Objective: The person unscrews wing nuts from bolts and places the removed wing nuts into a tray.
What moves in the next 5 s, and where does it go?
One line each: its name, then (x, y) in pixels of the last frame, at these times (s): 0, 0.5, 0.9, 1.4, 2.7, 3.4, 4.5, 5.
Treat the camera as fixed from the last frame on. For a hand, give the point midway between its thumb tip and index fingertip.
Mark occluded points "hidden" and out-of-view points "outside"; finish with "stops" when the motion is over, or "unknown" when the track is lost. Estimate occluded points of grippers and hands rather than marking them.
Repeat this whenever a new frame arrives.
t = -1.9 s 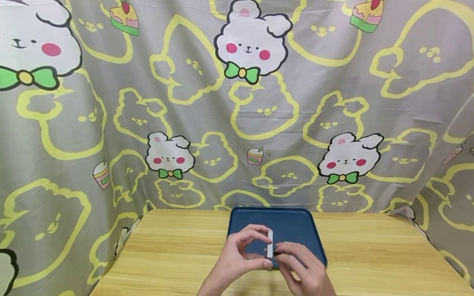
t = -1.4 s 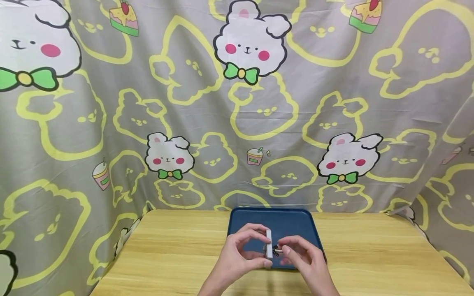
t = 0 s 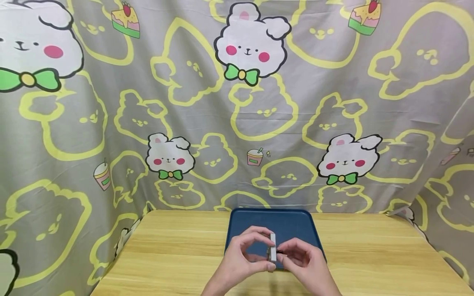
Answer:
right hand: (279, 255) (277, 265) (277, 265) (282, 245) (278, 253) (275, 263) (281, 246) (278, 252)

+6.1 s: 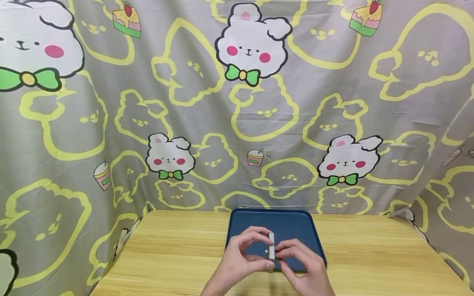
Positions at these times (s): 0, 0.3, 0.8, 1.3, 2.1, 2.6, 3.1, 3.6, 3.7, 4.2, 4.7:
right hand: (277, 263) (277, 264) (280, 250) (279, 250) (280, 254) (278, 259) (278, 264) (277, 263) (276, 262) (282, 244) (279, 254)

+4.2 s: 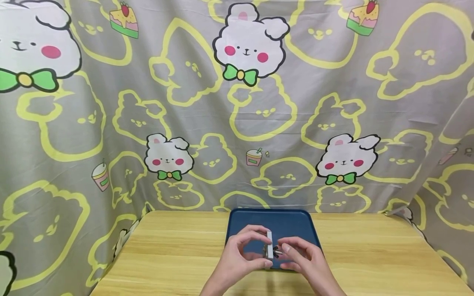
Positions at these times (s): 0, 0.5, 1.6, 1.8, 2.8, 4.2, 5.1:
right hand: (281, 243) (278, 253) (275, 259) (276, 264) (280, 245) (278, 256) (278, 265)

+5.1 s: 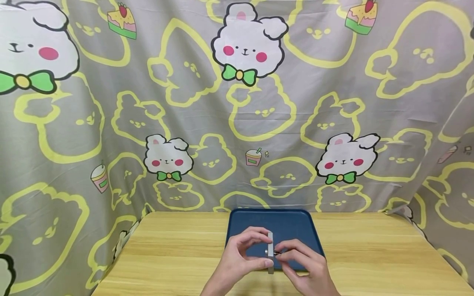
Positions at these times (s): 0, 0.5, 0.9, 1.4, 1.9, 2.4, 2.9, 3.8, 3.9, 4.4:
right hand: (278, 265) (283, 253) (280, 248) (278, 253) (277, 257) (278, 263) (280, 250) (279, 251) (278, 252) (276, 255)

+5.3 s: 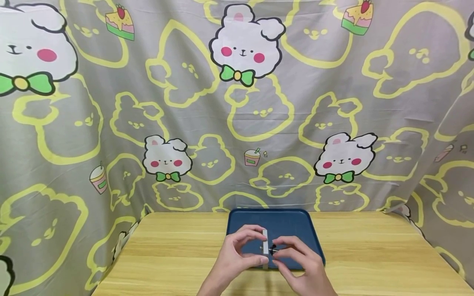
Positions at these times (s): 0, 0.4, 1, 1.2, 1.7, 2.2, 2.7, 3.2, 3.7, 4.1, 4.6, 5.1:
right hand: (274, 262) (275, 250) (274, 255) (274, 256) (274, 262) (273, 258) (277, 249) (276, 255) (275, 260) (276, 263) (274, 263) (278, 247)

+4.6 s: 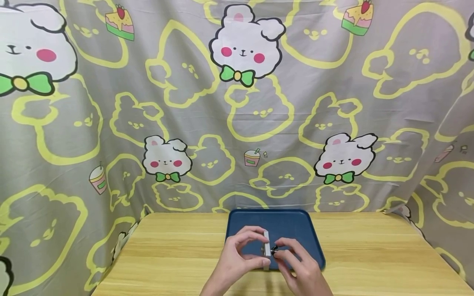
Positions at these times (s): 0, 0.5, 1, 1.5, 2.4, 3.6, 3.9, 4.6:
right hand: (274, 264) (278, 248) (275, 257) (276, 263) (280, 246) (276, 256) (273, 261) (274, 264)

